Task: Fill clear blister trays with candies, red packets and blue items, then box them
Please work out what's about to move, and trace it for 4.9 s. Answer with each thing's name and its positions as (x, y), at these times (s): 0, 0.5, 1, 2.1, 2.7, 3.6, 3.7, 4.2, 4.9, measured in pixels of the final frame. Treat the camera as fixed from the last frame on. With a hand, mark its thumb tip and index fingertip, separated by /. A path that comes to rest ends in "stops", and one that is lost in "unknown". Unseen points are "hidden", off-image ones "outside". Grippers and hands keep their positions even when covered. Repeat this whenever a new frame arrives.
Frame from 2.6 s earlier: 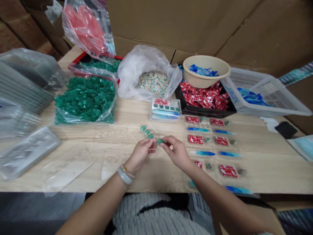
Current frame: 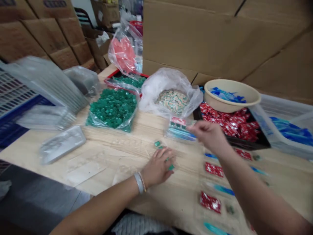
green square candy: hidden hidden hidden (128, 148) (135, 139) hidden hidden hidden (137, 147)
left hand: (172, 171)/(176, 159) (123, 107)/(125, 106) (111, 107)/(114, 105) (124, 144)/(128, 142) (125, 144)/(128, 142) (120, 142)/(122, 143) (121, 141)/(123, 145) (113, 141)/(117, 141) (110, 96)/(112, 101)
right hand: (189, 124)/(193, 130) (133, 108)/(128, 106) (130, 110)/(127, 110) (130, 147)/(126, 144) (134, 140)/(132, 138) (122, 144)/(119, 142) (122, 143)/(119, 141) (128, 143)/(123, 142) (129, 103)/(127, 103)

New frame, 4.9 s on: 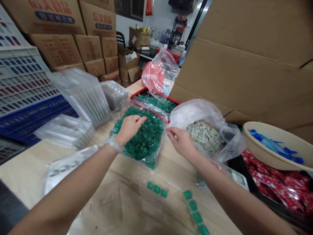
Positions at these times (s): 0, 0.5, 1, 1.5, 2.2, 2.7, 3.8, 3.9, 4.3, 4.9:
green square candy: hidden hidden hidden hidden (158, 131) (155, 137) (164, 161) (153, 172) (150, 178) (144, 191)
left hand: (146, 122)/(145, 126) (151, 117)/(152, 116) (142, 128)/(145, 130) (149, 136)/(151, 138) (153, 133)/(153, 137) (148, 136)/(148, 139) (148, 143)/(150, 145) (148, 141)/(150, 140) (145, 162)/(139, 173) (138, 188)/(136, 197)
right hand: (167, 135)/(162, 133) (164, 125)/(160, 124) (163, 131)/(161, 129) (155, 136)/(156, 132) (156, 132)/(157, 129) (158, 138)/(156, 135) (162, 165)/(160, 160) (156, 176)/(155, 169) (150, 184)/(151, 177) (147, 196)/(142, 194)

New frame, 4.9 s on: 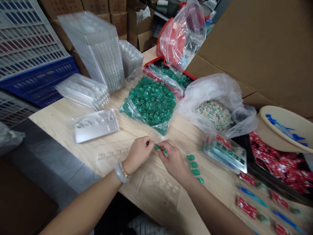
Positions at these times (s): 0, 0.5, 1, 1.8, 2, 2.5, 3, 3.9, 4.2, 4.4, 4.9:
green square candy: (157, 147) (159, 144) (155, 141) stops
green square candy: hidden hidden hidden hidden hidden hidden hidden (159, 131) (154, 132) (152, 132) (151, 136)
green square candy: hidden hidden hidden hidden hidden hidden hidden hidden (148, 127) (144, 131) (136, 141)
left hand: (152, 143)/(151, 149) (149, 139)/(149, 146) (152, 139)/(152, 145) (165, 100)/(166, 105) (168, 102)/(169, 106) (160, 100)/(162, 95) (146, 93)/(148, 98) (159, 132)/(159, 129) (152, 126)/(150, 128) (154, 131)/(152, 136) (139, 145)/(138, 138)
right hand: (160, 150)/(156, 148) (160, 147)/(159, 145) (154, 145)/(155, 144) (173, 101)/(174, 102) (173, 100)/(173, 100) (192, 70)/(192, 67) (161, 94)/(159, 94) (160, 130)/(160, 131) (166, 111)/(165, 110) (156, 133)/(152, 130) (147, 142)/(146, 141)

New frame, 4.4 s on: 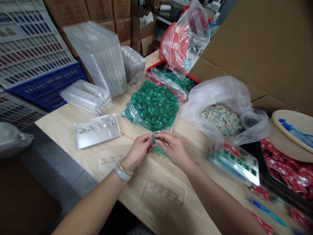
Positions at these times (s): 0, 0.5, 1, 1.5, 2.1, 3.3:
green square candy: (154, 138) (153, 142) (152, 145) stops
green square candy: (146, 138) (137, 148) (172, 187) (187, 209) (184, 208) (184, 203)
left hand: (156, 138)/(154, 144) (141, 153)/(140, 145) (169, 186)/(167, 166) (175, 211)/(176, 202) (175, 212)/(176, 202) (184, 199)/(184, 200)
right hand: (158, 141)/(154, 138) (149, 149)/(148, 147) (175, 195)/(173, 189) (189, 213)/(184, 209) (185, 212)/(182, 206) (188, 209)/(181, 198)

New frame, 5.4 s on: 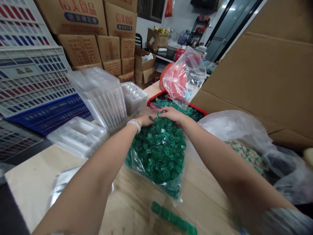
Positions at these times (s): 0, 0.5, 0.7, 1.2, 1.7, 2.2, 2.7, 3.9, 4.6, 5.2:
green square candy: hidden hidden hidden (177, 166) outside outside hidden hidden hidden hidden
left hand: (155, 121)/(155, 118) (159, 121)/(160, 117) (158, 127)/(161, 123) (174, 167)/(174, 162) outside outside outside outside outside outside
right hand: (159, 116)/(158, 113) (174, 124)/(168, 119) (173, 130)/(168, 124) (176, 167)/(177, 161) outside outside outside outside outside outside

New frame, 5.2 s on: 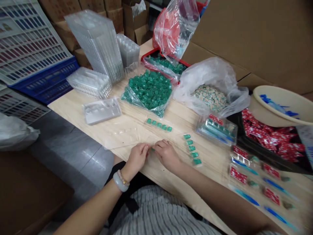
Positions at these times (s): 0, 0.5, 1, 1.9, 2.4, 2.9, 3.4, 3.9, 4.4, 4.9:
green square candy: hidden hidden hidden (153, 143) (144, 144) stops
green square candy: hidden hidden hidden (135, 139) (134, 149) (107, 131) (115, 127) (125, 121) stops
left hand: (149, 145)/(151, 152) (148, 137)/(151, 137) unknown
right hand: (155, 151)/(152, 151) (157, 144)/(155, 135) (158, 74)/(154, 74) (154, 142)/(154, 140) (143, 149)/(140, 143) (129, 128)/(127, 126) (124, 126)/(119, 125) (127, 125)/(125, 123) (122, 129)/(123, 127) (134, 94)/(133, 92)

